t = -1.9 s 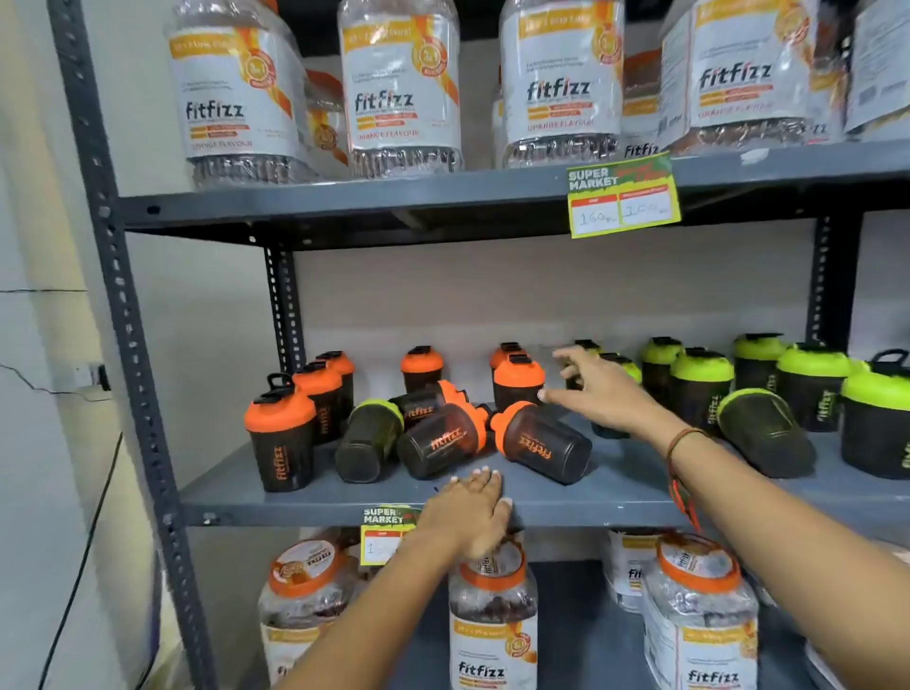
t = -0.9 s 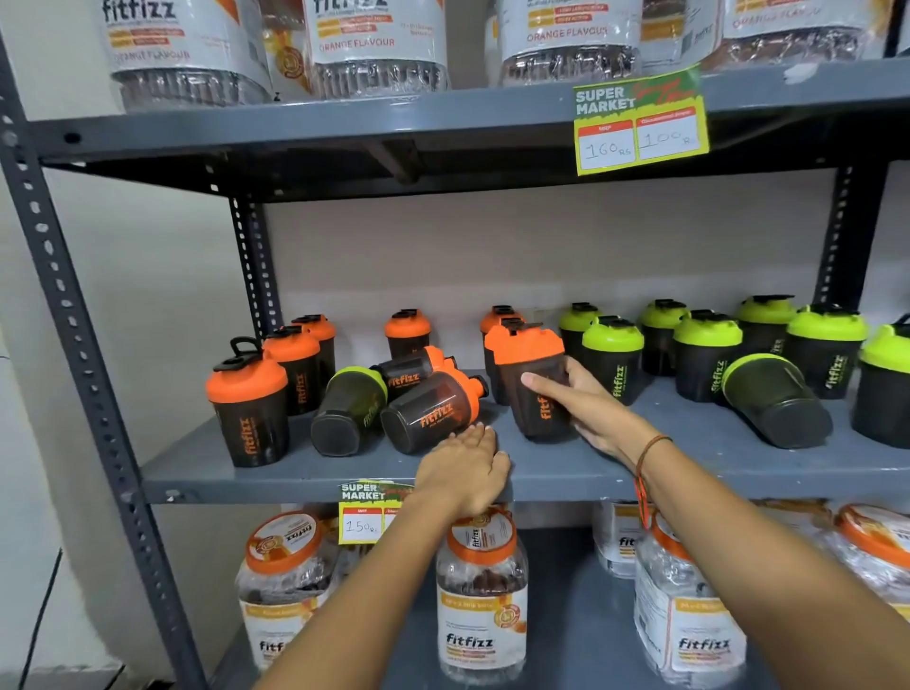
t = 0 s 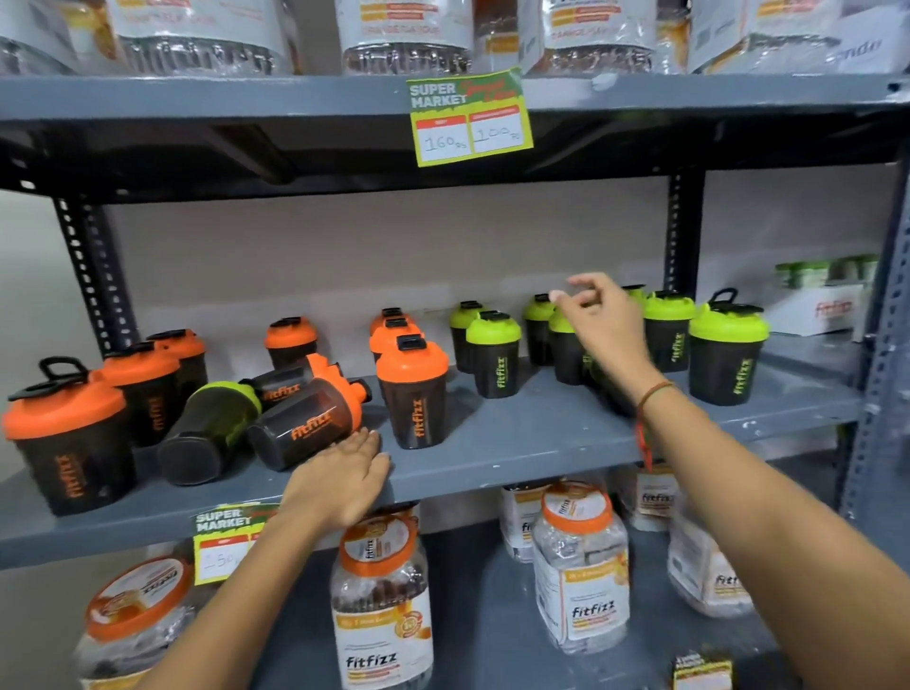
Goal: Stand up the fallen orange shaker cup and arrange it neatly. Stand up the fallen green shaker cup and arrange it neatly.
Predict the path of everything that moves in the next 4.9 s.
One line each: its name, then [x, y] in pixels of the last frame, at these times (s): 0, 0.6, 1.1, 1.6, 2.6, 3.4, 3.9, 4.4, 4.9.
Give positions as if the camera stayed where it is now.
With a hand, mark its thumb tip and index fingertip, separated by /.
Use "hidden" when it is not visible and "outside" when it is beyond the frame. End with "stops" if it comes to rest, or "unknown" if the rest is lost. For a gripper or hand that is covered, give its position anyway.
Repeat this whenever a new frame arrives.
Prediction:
black shaker cup with green lid: [609, 390] [627, 375] [625, 339] [611, 367] [577, 370] stops
black shaker cup with green lid: [208, 432] [208, 432] [208, 432] [208, 432] [208, 432] [203, 435] [190, 411] [310, 267] [493, 371]
left hand: [385, 451]/[376, 427] [382, 449]/[377, 426] [383, 449]/[377, 424] [382, 450]/[376, 425] [187, 490]/[212, 491] [54, 492]/[72, 465] stops
right hand: [555, 291]/[567, 286] [596, 356]/[639, 381] [599, 335]/[632, 335] [573, 370]/[641, 359] [353, 300]/[386, 260] [157, 402]/[250, 379] [138, 388]/[235, 360] [263, 265]/[356, 256] [459, 359]/[537, 343]

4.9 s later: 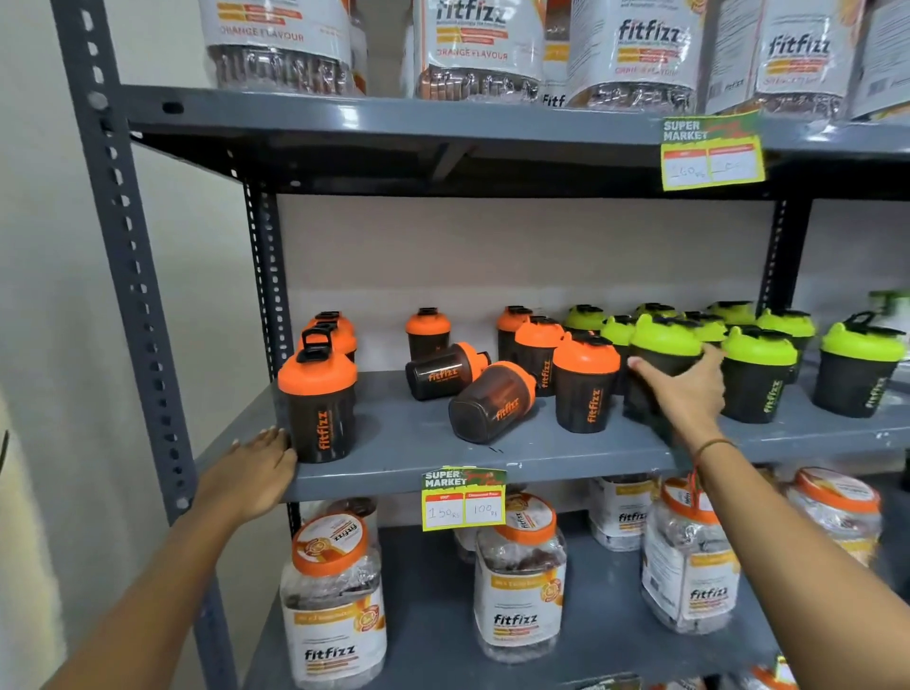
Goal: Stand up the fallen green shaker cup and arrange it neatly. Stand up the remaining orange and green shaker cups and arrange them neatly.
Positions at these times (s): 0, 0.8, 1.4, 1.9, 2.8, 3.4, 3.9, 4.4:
black shaker cup with orange lid: [446, 371] [446, 371] [435, 373] [426, 355] [394, 363] [397, 347] stops
black shaker cup with orange lid: [492, 401] [492, 401] [492, 401] [492, 401] [492, 401] [492, 404] [466, 377] [437, 390]
right hand: [631, 357]/[698, 348] [564, 267]/[586, 240] [452, 394]/[423, 355] [457, 367]/[413, 359] [430, 358]/[396, 345] [522, 423]/[465, 374] [461, 389]/[425, 384] [452, 417]/[396, 406]

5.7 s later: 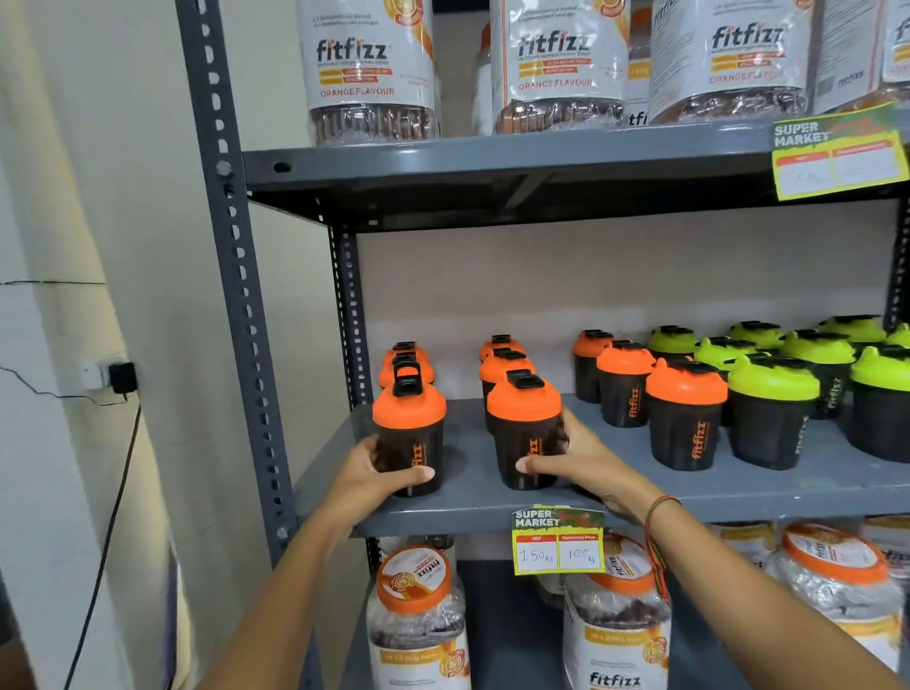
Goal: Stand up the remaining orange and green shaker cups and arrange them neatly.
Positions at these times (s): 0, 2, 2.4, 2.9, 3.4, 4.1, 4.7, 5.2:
black shaker cup with green lid: [771, 411] [771, 411] [771, 411] [771, 411] [771, 411] [776, 411] [804, 413] [813, 415]
right hand: [517, 467]/[526, 410] [505, 387]/[515, 370] [513, 393]/[521, 374] [529, 405]/[555, 357] [712, 365]/[720, 326] [777, 448]/[765, 392] [801, 446]/[798, 396] [821, 452]/[805, 395]

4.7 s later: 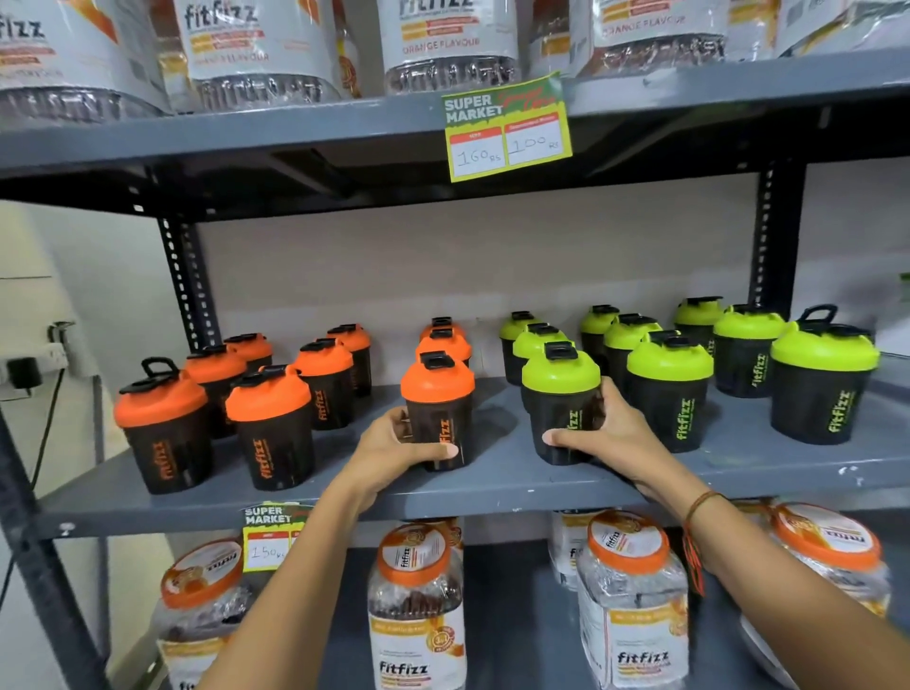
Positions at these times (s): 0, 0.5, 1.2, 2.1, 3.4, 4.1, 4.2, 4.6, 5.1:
black shaker cup with green lid: [668, 391] [668, 391] [668, 391] [667, 390] [684, 392] stops
left hand: [454, 452]/[428, 413] [450, 455]/[430, 417] [452, 413]/[368, 359] [719, 426]/[638, 396] [747, 427]/[667, 397] [681, 424]/[644, 393] [617, 412]/[593, 381] [461, 439]/[395, 404] [471, 441]/[438, 423]
right hand: [542, 437]/[568, 384] [553, 443]/[571, 383] [618, 407]/[635, 378] [810, 418]/[817, 376] [832, 423]/[830, 366] [843, 375]/[889, 329] [766, 382]/[785, 331] [564, 438]/[612, 373] [545, 441]/[577, 390]

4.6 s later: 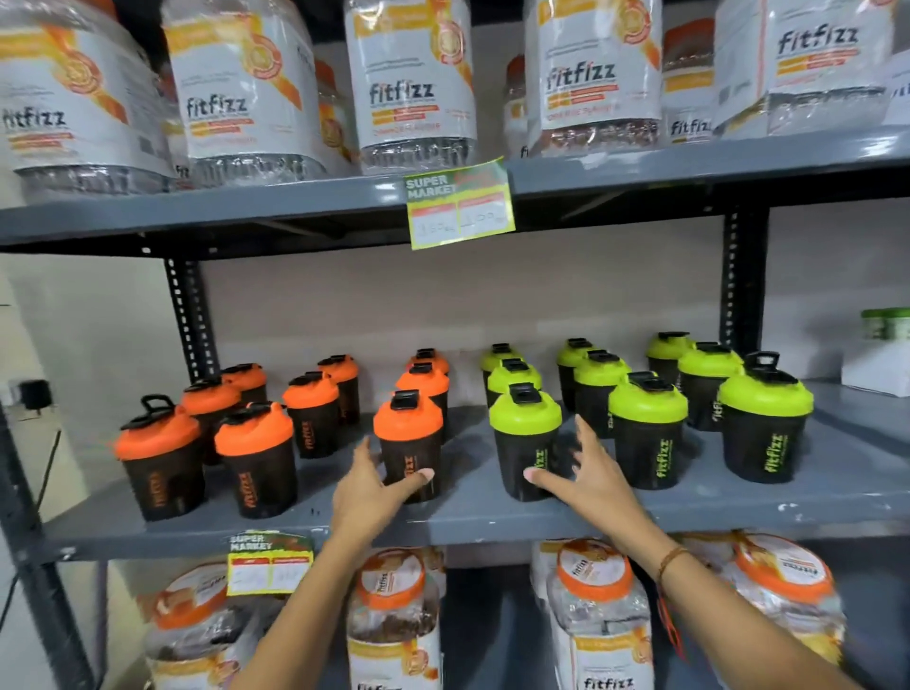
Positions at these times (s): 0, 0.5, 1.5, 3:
left hand: [430, 473]/[372, 438] [437, 476]/[411, 457] [163, 487]/[74, 475] [168, 499]/[149, 471]
right hand: [523, 474]/[574, 411] [505, 477]/[540, 427] [226, 513]/[307, 421] [253, 502]/[294, 441]

